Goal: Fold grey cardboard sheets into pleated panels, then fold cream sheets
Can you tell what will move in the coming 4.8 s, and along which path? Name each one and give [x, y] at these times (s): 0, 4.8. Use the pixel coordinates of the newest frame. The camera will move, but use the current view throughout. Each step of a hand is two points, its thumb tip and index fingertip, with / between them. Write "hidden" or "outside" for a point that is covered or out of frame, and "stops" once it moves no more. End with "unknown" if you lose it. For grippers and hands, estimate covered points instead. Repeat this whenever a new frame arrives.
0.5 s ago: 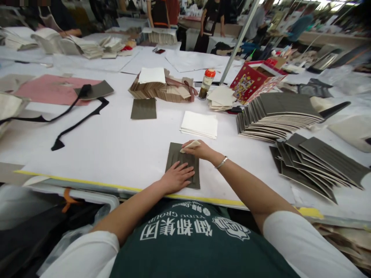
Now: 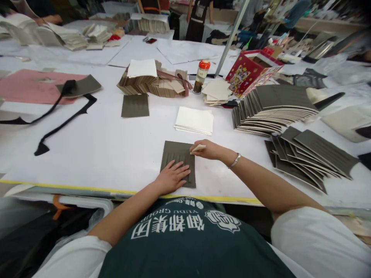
left hand: [185, 181]/[190, 172] [149, 126]/[145, 116]

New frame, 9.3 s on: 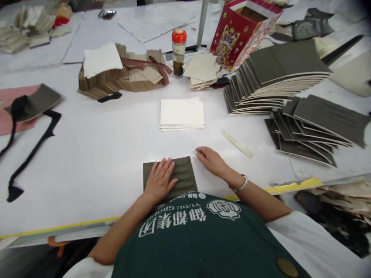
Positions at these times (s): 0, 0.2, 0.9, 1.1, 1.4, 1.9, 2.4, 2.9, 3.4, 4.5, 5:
cream flat creasing tool: [238, 144] [238, 144] [238, 144] [238, 144] [238, 144] [238, 144] [238, 144] [238, 144] [238, 144] [234, 137] [220, 152]
left hand: [175, 179]/[174, 164] [187, 180]/[188, 167] [187, 179]/[189, 167] [187, 179]/[189, 167] [189, 178]/[191, 168] [187, 178]/[188, 167] [170, 181]/[162, 165] [170, 176]/[167, 165] [168, 174]/[166, 166] [178, 175]/[168, 159] [174, 175]/[171, 161]
right hand: [196, 156]/[194, 153] [191, 157]/[190, 156] [190, 161]/[185, 152] [191, 158]/[187, 155] [192, 155]/[188, 153] [196, 170]/[189, 162] [175, 180]/[169, 169] [172, 171]/[167, 166] [179, 167]/[175, 165] [229, 147]/[229, 138] [218, 146]/[212, 149]

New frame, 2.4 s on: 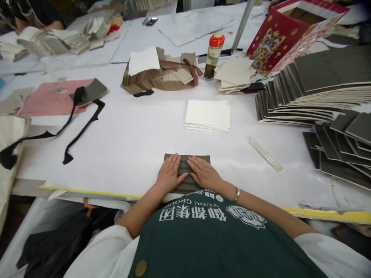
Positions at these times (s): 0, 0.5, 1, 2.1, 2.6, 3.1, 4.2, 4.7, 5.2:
grey pleated cardboard sheet: [187, 173] [186, 174] [187, 174] [188, 173] [187, 171] [188, 171] [182, 164] stops
cream flat creasing tool: [265, 154] [265, 154] [265, 154] [261, 144] [243, 157] [212, 148] [233, 175] [200, 142] [218, 160]
left hand: [186, 174]/[181, 158] [188, 169]/[185, 159] [186, 167]/[184, 160] [196, 170]/[188, 153] [192, 169]/[191, 155] [191, 170]/[188, 155] [205, 191]/[207, 178] [202, 189]/[207, 183] [193, 180]/[192, 168]
right hand: [191, 174]/[187, 163] [190, 165]/[186, 160] [197, 163]/[193, 161] [254, 152]/[256, 143] [243, 148]/[235, 151] [209, 148]/[208, 153] [225, 175]/[224, 175] [197, 145]/[197, 148] [207, 163]/[206, 164]

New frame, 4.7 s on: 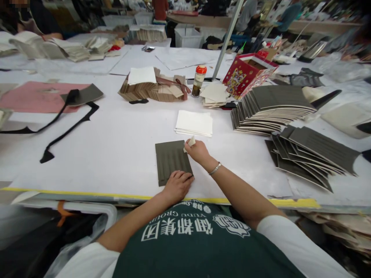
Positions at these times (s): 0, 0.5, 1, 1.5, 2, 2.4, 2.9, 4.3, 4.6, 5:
cream flat creasing tool: [190, 144] [202, 157] [164, 143] [189, 150] [196, 160] [202, 170] [197, 169] [183, 156] [180, 158] [180, 168]
left hand: [191, 186]/[195, 180] [182, 177]/[181, 166] [173, 182]/[178, 172] [184, 179]/[181, 166] [184, 174]/[177, 157] [186, 174]/[177, 157] [185, 178]/[177, 158] [177, 184]/[173, 158] [177, 184]/[171, 157] [177, 183]/[169, 156]
right hand: [187, 145]/[186, 148] [195, 159]/[194, 161] [164, 149]/[164, 151] [188, 154]/[187, 156] unknown

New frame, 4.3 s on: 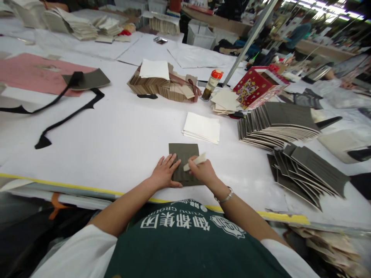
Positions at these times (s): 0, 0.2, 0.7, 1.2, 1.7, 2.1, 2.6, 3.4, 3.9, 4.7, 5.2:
cream flat creasing tool: [195, 161] [192, 162] [192, 173] [185, 174] [186, 165] [186, 185] [197, 179] [214, 171] [214, 174] [220, 168] [215, 169]
left hand: [182, 186]/[179, 160] [182, 186]/[177, 158] [181, 186]/[175, 157] [174, 183]/[173, 154] [169, 165]/[173, 149] [166, 154]/[171, 144] [196, 178]/[198, 168] [194, 182]/[200, 179] [193, 182]/[201, 180] [197, 183]/[203, 179] [197, 183]/[201, 180]
right hand: [190, 161]/[187, 165] [188, 161]/[187, 165] [186, 167]/[185, 172] [180, 166]/[180, 171] [180, 164]/[178, 167] [182, 180]/[181, 183] unknown

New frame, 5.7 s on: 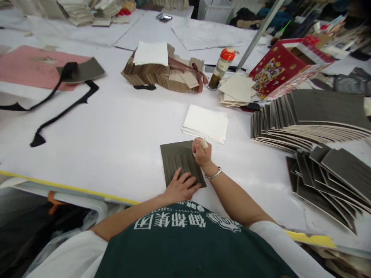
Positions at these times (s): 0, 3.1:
grey pleated cardboard sheet: [182, 165] [337, 170]
right hand: [196, 139]/[196, 150] outside/[351, 187]

